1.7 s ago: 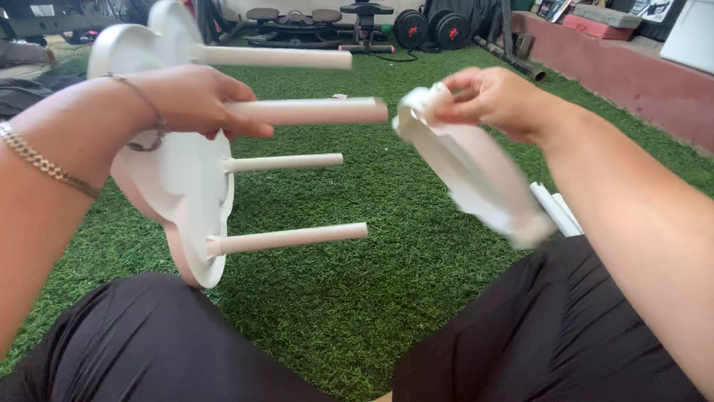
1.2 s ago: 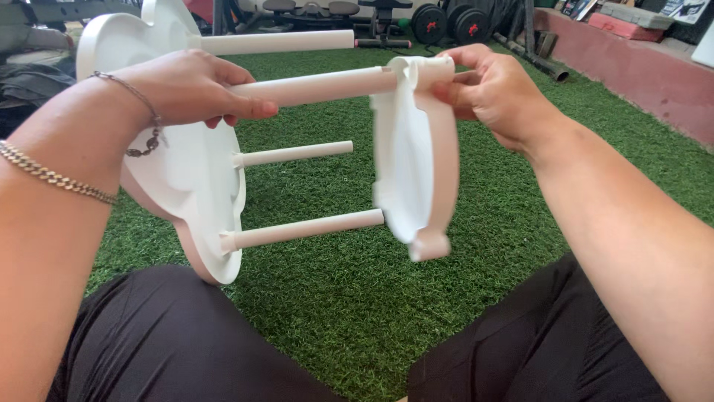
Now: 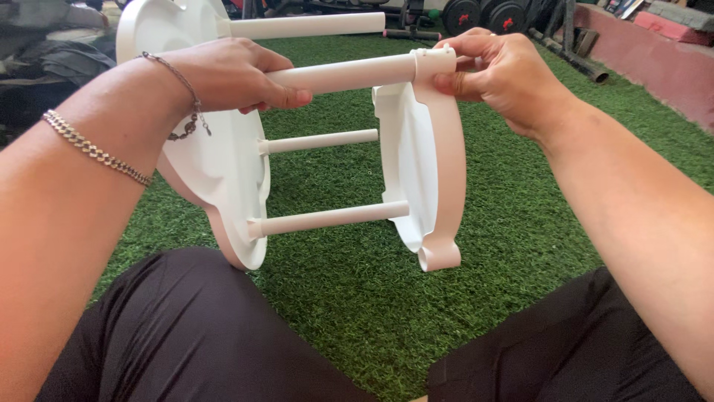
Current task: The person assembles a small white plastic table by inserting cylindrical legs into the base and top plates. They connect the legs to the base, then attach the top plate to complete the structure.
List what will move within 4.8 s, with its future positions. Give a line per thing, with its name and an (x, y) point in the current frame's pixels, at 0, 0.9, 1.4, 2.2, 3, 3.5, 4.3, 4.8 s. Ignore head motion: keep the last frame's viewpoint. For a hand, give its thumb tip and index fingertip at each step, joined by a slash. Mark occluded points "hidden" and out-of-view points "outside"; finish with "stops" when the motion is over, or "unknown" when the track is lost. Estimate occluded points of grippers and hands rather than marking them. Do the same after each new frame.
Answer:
white clover-shaped tabletop with legs: (212, 134) (215, 137) (223, 134) (248, 128) (254, 132) (272, 127) (284, 145) (257, 126)
round white plastic base plate: (422, 162) (413, 170) (424, 177) (450, 180) (456, 172) (457, 175) (457, 187) (443, 179)
left hand: (310, 104)/(286, 101) (318, 76)/(318, 112) (363, 41)/(356, 16) (400, 50)/(395, 46) (404, 58)/(400, 51) (415, 63)/(412, 61) unknown
right hand: (437, 84)/(432, 53) (445, 54)/(420, 92) (398, 67)/(386, 84) (463, 59)/(451, 70) (467, 54)/(454, 68) (472, 68)/(461, 75) (490, 86)/(461, 102) (449, 254)/(434, 240)

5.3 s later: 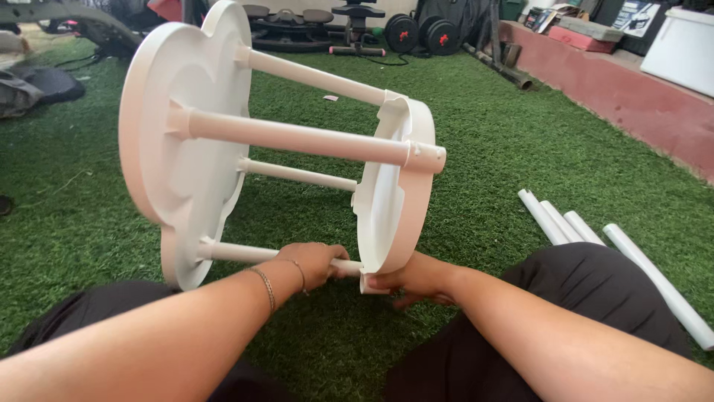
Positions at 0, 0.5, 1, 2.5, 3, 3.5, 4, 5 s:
white clover-shaped tabletop with legs: (201, 151) (211, 137) (208, 137) (190, 141) (172, 140) (163, 137) (168, 141) (163, 138)
round white plastic base plate: (394, 190) (397, 167) (391, 163) (390, 186) (410, 189) (419, 176) (427, 181) (432, 184)
left hand: (337, 274)/(343, 263) (355, 260)/(358, 253) (359, 250)/(359, 248) (346, 220)/(339, 223) (345, 181)/(341, 158) (341, 169)/(347, 162) (343, 180)/(349, 174) (342, 178)/(350, 173)
right hand: (370, 283)/(366, 268) (392, 248)/(388, 242) (388, 238)/(384, 235) (403, 219)/(398, 218) (377, 176)/(374, 179) (377, 179)/(376, 184) (384, 172)/(383, 180) (388, 157)/(388, 172)

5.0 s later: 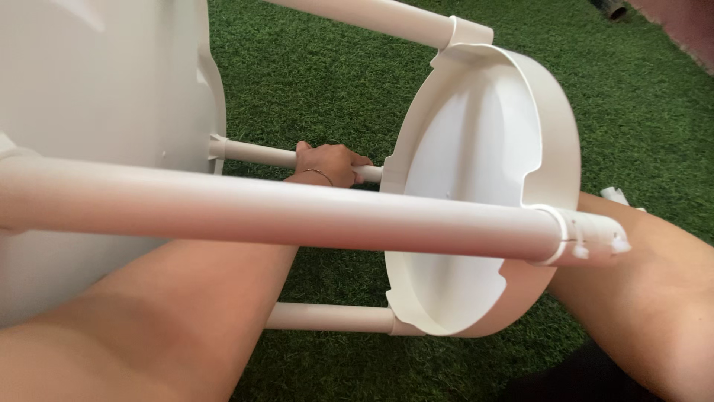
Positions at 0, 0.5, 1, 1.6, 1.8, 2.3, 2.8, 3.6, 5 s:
white clover-shaped tabletop with legs: (100, 117) (104, 108) (95, 139) (162, 186) (175, 151) (345, 73) (415, 101) (412, 99) (380, 78)
round white plastic base plate: (477, 188) (480, 187) (449, 190) (440, 240) (433, 231) (425, 322) (389, 293) (389, 291) (385, 312)
left hand: (358, 178)/(370, 169) (372, 193)/(376, 173) (335, 234)/(333, 199) (44, 288)/(16, 174) (68, 189)/(10, 76) (565, 154)/(594, 97) (605, 207)/(649, 150) (361, 92)/(332, 44) (154, 106)/(187, 115)
right hand: (423, 146)/(419, 161) (425, 140)/(418, 158) (494, 121)/(466, 152) (483, 181)/(468, 195) (493, 173)/(477, 181) (511, 228)/(499, 228) outside/(684, 57) (543, 77)/(577, 33) outside/(637, 125)

